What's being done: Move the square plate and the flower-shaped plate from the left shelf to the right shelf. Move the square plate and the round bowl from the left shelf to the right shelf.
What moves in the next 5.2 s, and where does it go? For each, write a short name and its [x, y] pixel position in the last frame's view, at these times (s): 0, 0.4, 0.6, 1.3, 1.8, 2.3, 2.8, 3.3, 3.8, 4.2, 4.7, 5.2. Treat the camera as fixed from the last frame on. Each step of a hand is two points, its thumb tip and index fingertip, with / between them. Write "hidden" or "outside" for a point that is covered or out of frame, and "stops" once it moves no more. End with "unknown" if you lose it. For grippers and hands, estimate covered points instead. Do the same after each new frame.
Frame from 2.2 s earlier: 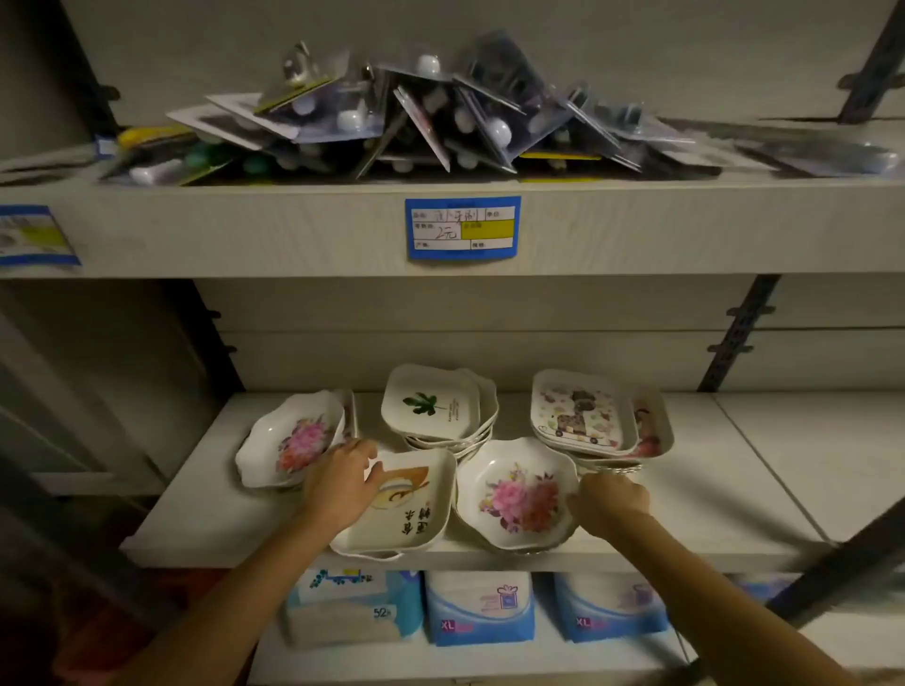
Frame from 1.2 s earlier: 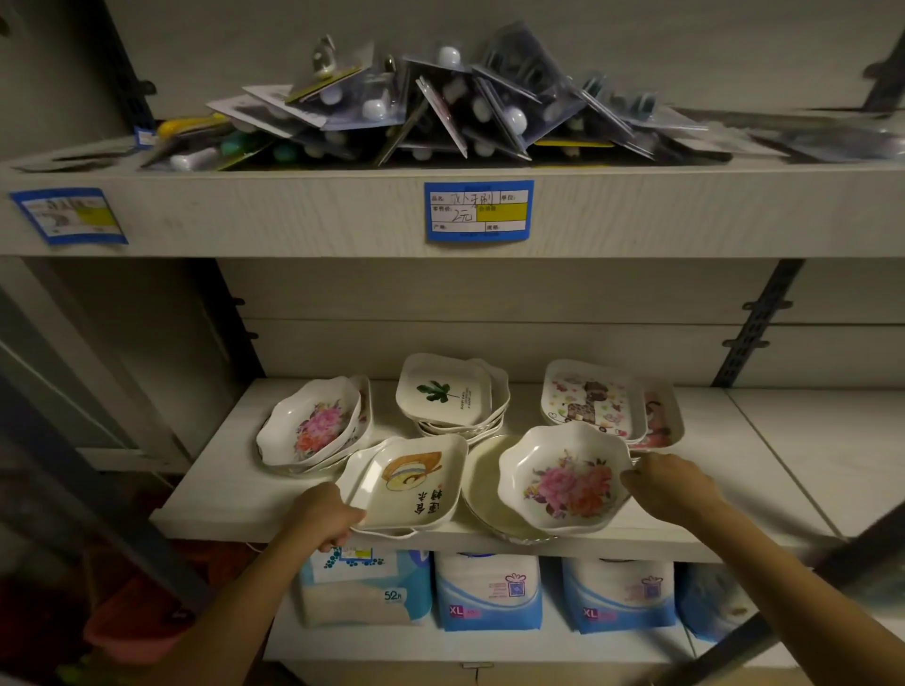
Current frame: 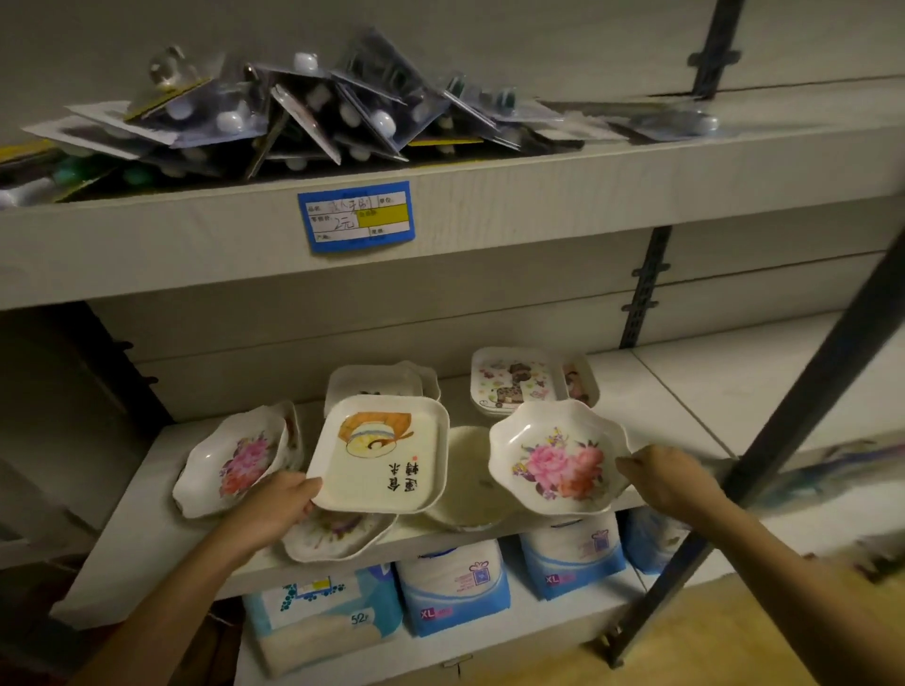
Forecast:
square plate with food drawing and Chinese characters: [380, 453] [519, 452] [599, 467] [885, 499] [895, 410] [854, 370] [830, 355] [795, 353] [771, 357] stops
flower-shaped plate with pink roses: [559, 457] [703, 508] [810, 538] outside outside outside [856, 342] [842, 340] stops
left hand: [322, 474]/[328, 499] [464, 452]/[466, 478] [541, 465]/[542, 496] [834, 495]/[857, 533] [873, 419]/[895, 447] [847, 390]/[880, 410] [832, 378]/[868, 391] [796, 370]/[829, 385] [769, 368]/[798, 383] [825, 369]/[810, 377] outside/[880, 442] [798, 547]/[768, 553]
right hand: [619, 457]/[626, 485] [781, 518]/[779, 555] [896, 556]/outside outside outside outside [898, 332]/[889, 348] [902, 320]/outside outside outside outside/[894, 384] [869, 470]/[837, 466]

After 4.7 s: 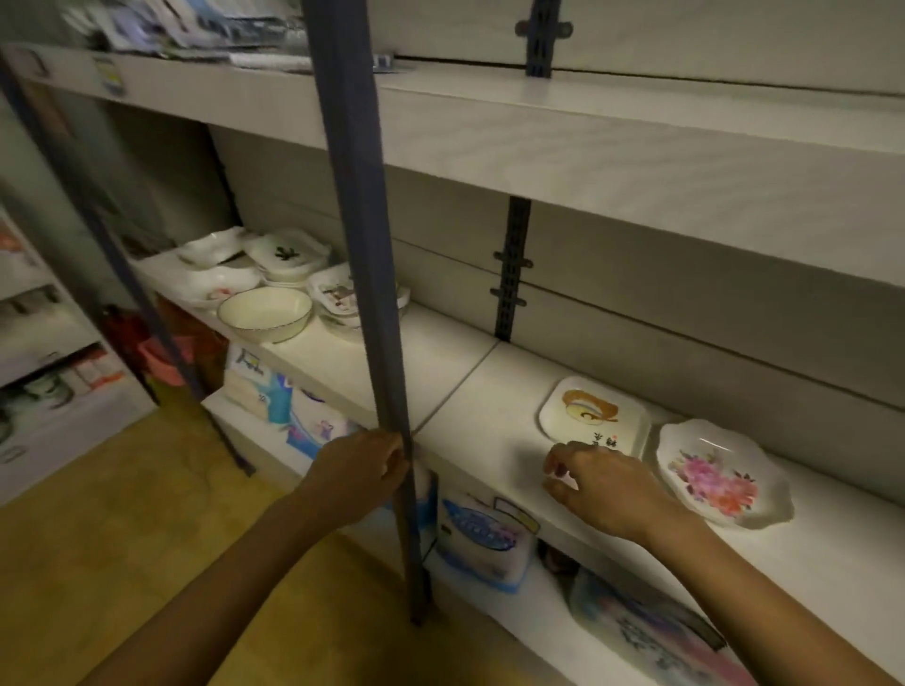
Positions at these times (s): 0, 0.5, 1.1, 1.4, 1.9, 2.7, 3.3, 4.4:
square plate with green leaf: [287, 252] [287, 252] [287, 252] [287, 252] [287, 252] [285, 253] [255, 241] [294, 402]
round cream bowl: [264, 313] [264, 313] [264, 313] [264, 313] [264, 311] [255, 299] [248, 309] [281, 552]
left hand: [411, 448]/[407, 441] [235, 402]/[232, 399] [186, 320]/[181, 322] [189, 282]/[187, 287] [209, 259]/[210, 266] [253, 239]/[259, 244] [226, 220]/[233, 229] [264, 360]/[261, 374]
right hand: [538, 467]/[538, 454] [342, 426]/[357, 424] [268, 332]/[283, 332] [271, 311]/[289, 318] [284, 319]/[302, 323] [281, 315]/[284, 318] [267, 329]/[280, 335] [308, 642]/[317, 650]

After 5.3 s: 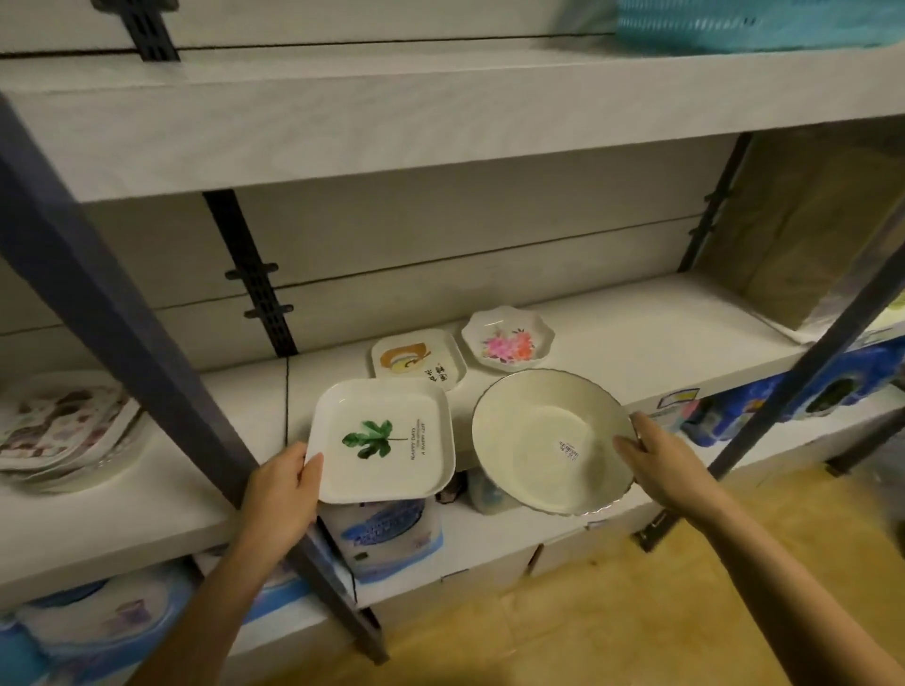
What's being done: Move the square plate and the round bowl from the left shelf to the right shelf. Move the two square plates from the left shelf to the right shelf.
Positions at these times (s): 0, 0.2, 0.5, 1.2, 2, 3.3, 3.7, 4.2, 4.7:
square plate with green leaf: [382, 438] [397, 406] [411, 370] [413, 363] stops
round cream bowl: [553, 441] [554, 400] [559, 363] [547, 350] [611, 317] [603, 314] stops
left hand: [319, 452]/[325, 474] [347, 419]/[351, 433] [371, 378]/[368, 392] [382, 365]/[369, 376] [468, 351]/[463, 349] [461, 395]/[443, 391] [352, 467]/[335, 476] [43, 681]/[7, 678] outside
right hand: [612, 434]/[611, 433] [604, 387]/[606, 391] [605, 349]/[610, 357] [588, 337]/[592, 343] [649, 300]/[649, 311] [578, 318]/[562, 318] [476, 387]/[458, 383] [254, 532]/[242, 525] [43, 515]/[45, 504]

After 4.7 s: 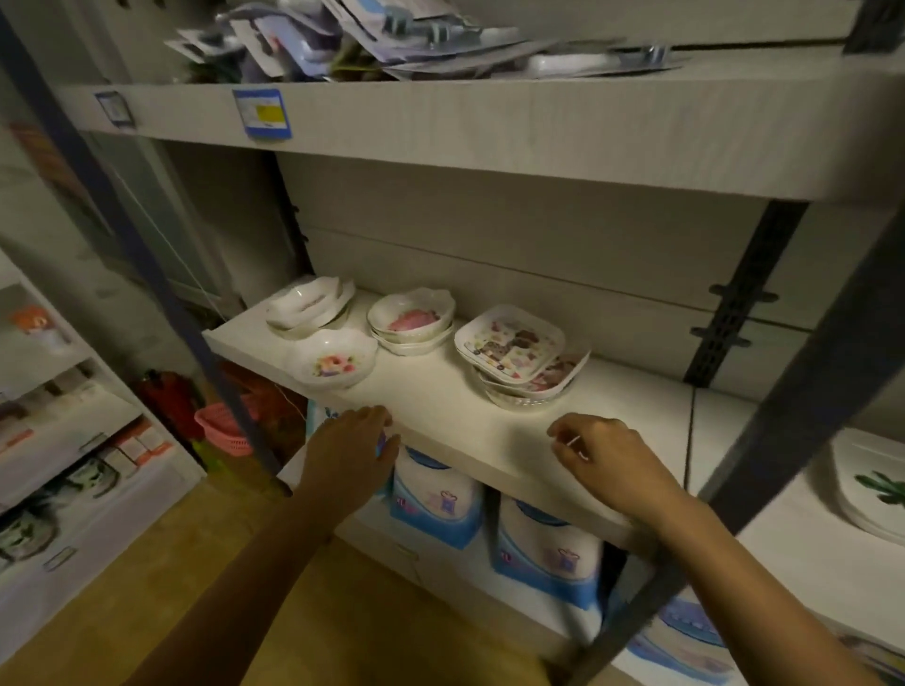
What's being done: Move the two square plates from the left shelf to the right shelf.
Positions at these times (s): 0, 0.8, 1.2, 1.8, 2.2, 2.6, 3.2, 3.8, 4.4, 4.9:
square plate with giraffe: [509, 342] [512, 345] [517, 350] [550, 341] [563, 356] [552, 389] [602, 555] outside outside outside
square plate with owls: hidden hidden hidden [500, 343] [502, 342] [481, 333] [508, 415] [675, 614] [904, 611] outside
left hand: [400, 425]/[391, 420] [390, 325]/[395, 321] [393, 326]/[397, 324] [457, 322]/[451, 335] [455, 337]/[456, 328] [429, 308]/[437, 317] [453, 373]/[462, 384] [591, 563]/[595, 583] [827, 580]/[833, 599] [841, 514]/[871, 547]
right hand: [550, 439]/[542, 427] [530, 350]/[547, 359] [532, 360]/[555, 360] [592, 365]/[581, 393] [604, 390]/[585, 405] [591, 434]/[570, 450] [666, 653]/outside outside outside outside

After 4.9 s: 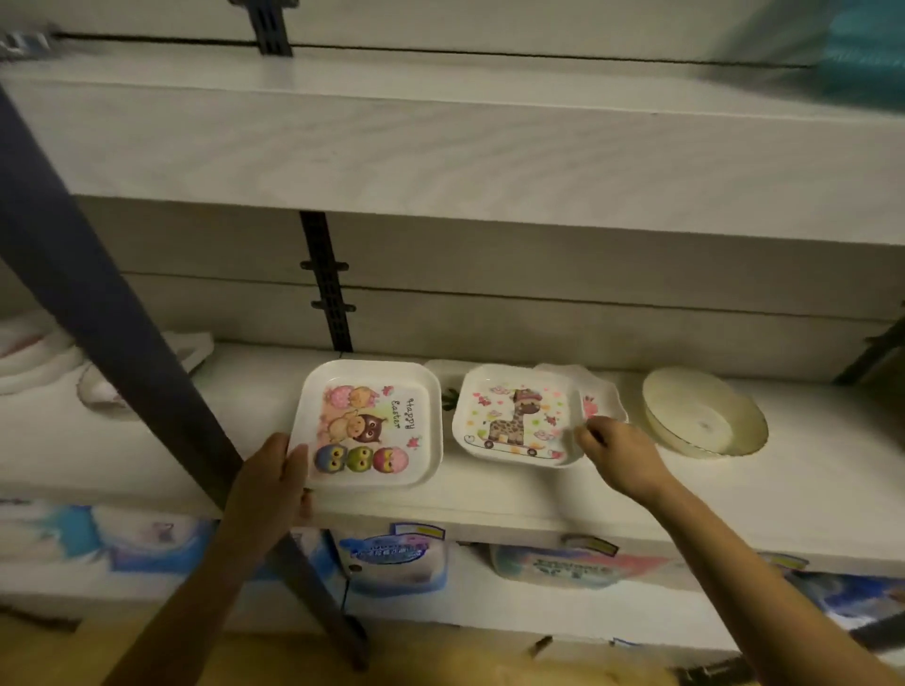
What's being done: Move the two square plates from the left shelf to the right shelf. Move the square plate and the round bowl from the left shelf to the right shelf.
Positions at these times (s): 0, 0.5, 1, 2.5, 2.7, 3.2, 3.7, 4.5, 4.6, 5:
square plate with giraffe: [518, 414] [470, 393] [470, 394] hidden hidden hidden hidden hidden hidden hidden
square plate with owls: [368, 424] [354, 400] [378, 395] [462, 393] stops
pink square plate with cat and dog: [177, 354] [177, 354] [177, 354] [177, 354] [177, 354] [177, 354] [177, 354] [162, 373] [163, 373] [172, 390]
left hand: [303, 440]/[309, 460] [297, 416]/[299, 429] [326, 408]/[328, 421] [392, 429]/[381, 436] [339, 471]/[331, 484] [38, 567]/[27, 581] outside outside outside [85, 366]/[77, 383]
right hand: [579, 426]/[592, 455] [512, 389]/[520, 402] [517, 389]/[522, 404] [525, 432]/[521, 438] [468, 447]/[468, 451] [240, 527]/[253, 529] [49, 499]/[78, 490] [167, 375]/[187, 385] [168, 376]/[188, 386] [164, 406]/[175, 431]

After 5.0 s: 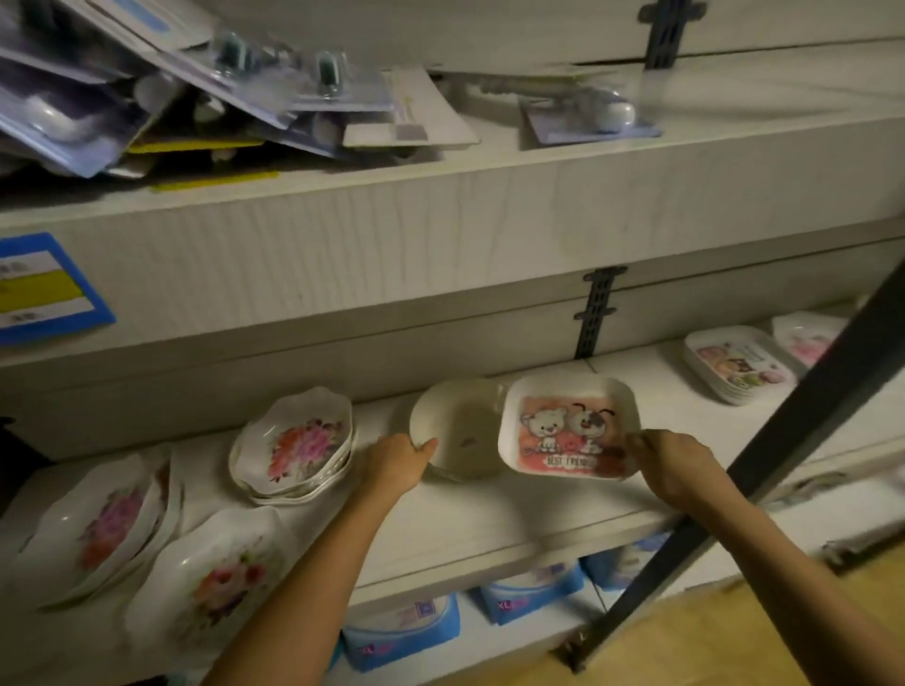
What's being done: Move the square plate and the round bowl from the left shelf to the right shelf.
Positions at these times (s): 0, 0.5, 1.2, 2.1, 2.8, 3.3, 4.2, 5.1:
pink square plate with cat and dog: [568, 426] [581, 438] [664, 536] outside outside [787, 348] [795, 346] [795, 346]
round cream bowl: [464, 426] [458, 424] [470, 482] outside [882, 475] [868, 427] [852, 377] outside
left hand: [435, 434]/[408, 459] [406, 426]/[396, 443] [400, 483]/[394, 514] [886, 678]/outside [816, 499]/[872, 532] [824, 474]/[883, 496] [807, 406]/[848, 413] outside
right hand: [626, 435]/[627, 459] [637, 445]/[637, 471] [750, 554]/[732, 592] outside outside [831, 338]/[816, 360] outside outside

